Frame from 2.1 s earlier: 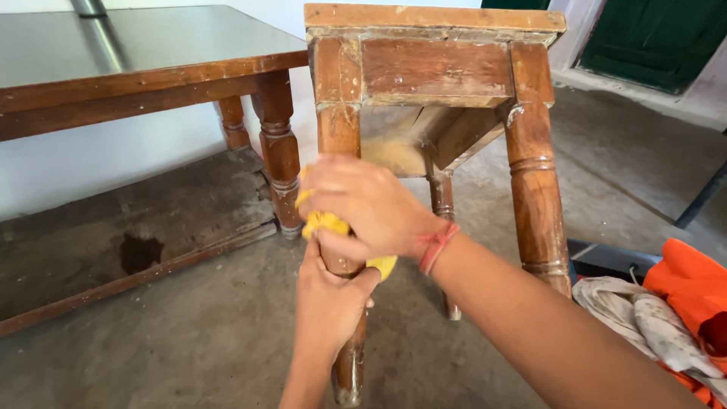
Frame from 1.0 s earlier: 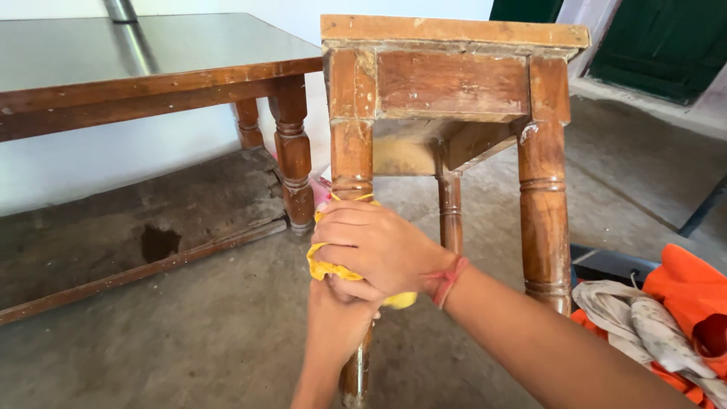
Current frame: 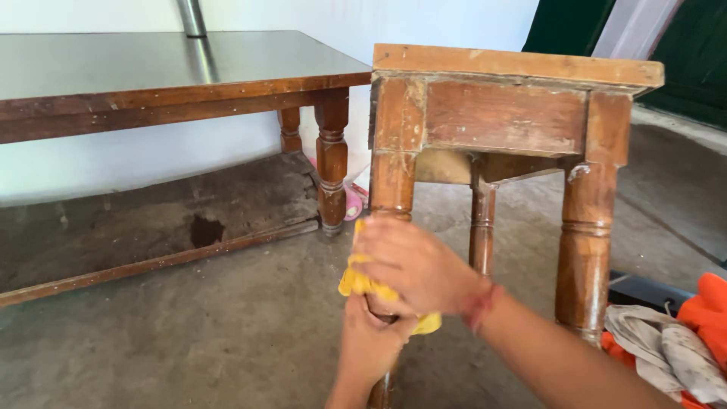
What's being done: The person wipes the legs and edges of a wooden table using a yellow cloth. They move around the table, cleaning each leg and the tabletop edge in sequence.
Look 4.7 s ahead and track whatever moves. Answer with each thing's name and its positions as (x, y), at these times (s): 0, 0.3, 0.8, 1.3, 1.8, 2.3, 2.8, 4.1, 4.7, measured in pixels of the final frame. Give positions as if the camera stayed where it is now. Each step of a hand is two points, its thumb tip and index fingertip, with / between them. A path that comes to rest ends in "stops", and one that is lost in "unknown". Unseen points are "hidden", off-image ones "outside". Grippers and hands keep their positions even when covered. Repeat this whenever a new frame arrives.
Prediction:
small wooden stool: (500, 159) (510, 156) (513, 149) (515, 153) (520, 149) (520, 150) (512, 149) (518, 155) (518, 155)
yellow cloth: (373, 286) (436, 270) (421, 270) (373, 278) (412, 258) (425, 311) (396, 291) (398, 329) (406, 395)
left hand: (415, 313)/(392, 268) (416, 309)/(396, 269) (418, 307)/(392, 262) (428, 310)/(399, 266) (429, 295)/(405, 261) (395, 285)/(371, 242) (426, 167)/(404, 167) (430, 169)/(398, 154) (429, 172)/(397, 158)
right hand: (371, 284)/(355, 257) (387, 223)/(367, 203) (393, 237)/(366, 216) (385, 280)/(370, 264) (403, 265)/(401, 214) (372, 228)/(401, 203) (359, 288)/(418, 233) (358, 316)/(399, 280) (370, 348)/(357, 331)

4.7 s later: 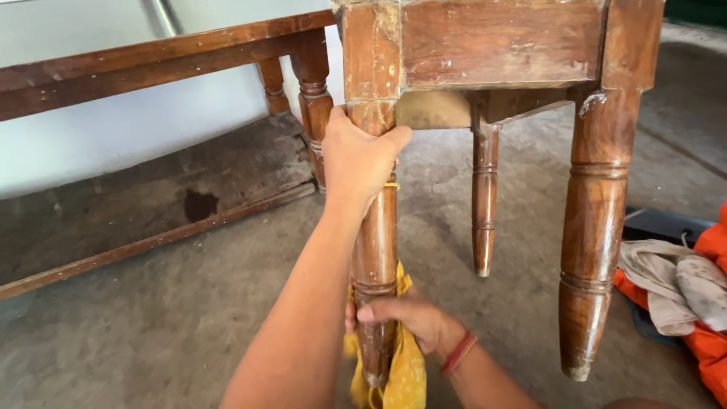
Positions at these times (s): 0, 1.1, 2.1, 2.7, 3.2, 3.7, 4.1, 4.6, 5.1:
small wooden stool: (495, 102) (494, 112) (366, 146) (429, 119) (379, 151) (281, 205) (134, 242) (169, 239) (179, 236)
yellow cloth: (400, 358) (672, 125) (545, 169) (290, 258) (232, 269) (507, 269) (402, 245) (409, 239) (409, 229)
left hand: (403, 131)/(370, 120) (401, 160)/(363, 141) (278, 181)/(260, 145) outside/(191, 82) (244, 77)/(229, 94) (116, 102)/(101, 124) outside outside outside
right hand: (361, 316)/(348, 301) (610, 101)/(629, 86) (477, 115)/(504, 53) (226, 98)/(211, 69) (183, 165)/(147, 78) (426, 165)/(447, 200) (303, 153)/(329, 180) (312, 137)/(335, 160) (317, 127)/(353, 152)

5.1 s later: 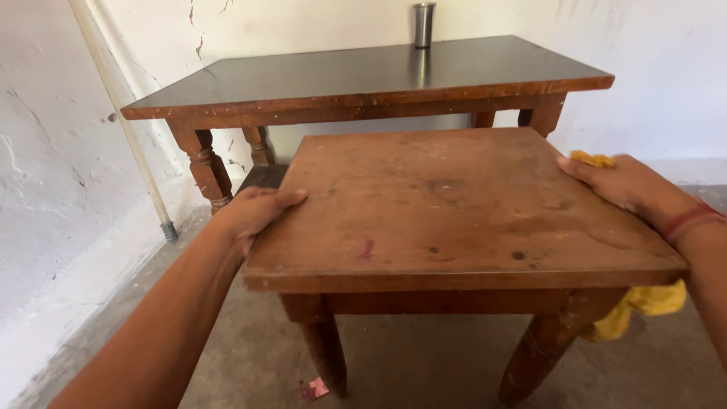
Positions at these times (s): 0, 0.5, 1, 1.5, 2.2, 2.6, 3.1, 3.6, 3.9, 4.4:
yellow cloth: (630, 298) (621, 291) (488, 160) (489, 161) (472, 173) (473, 162) (469, 171) (475, 177) (489, 188) (488, 187)
crumpled pink wrapper: (314, 389) (314, 389) (329, 390) (331, 274) (335, 95) stops
left hand: (303, 192)/(303, 202) (285, 200)/(291, 215) (287, 319)/(284, 325) (261, 292)/(259, 303) (370, 166)/(346, 148) (355, 179)/(338, 161) stops
right hand: (560, 166)/(586, 197) (544, 165)/(582, 172) (489, 178)/(481, 159) (519, 189)/(488, 157) (479, 200)/(457, 177) (487, 189)/(464, 164) (495, 196)/(466, 175) (494, 202)/(465, 182) (497, 217)/(463, 195) (492, 211)/(459, 190)

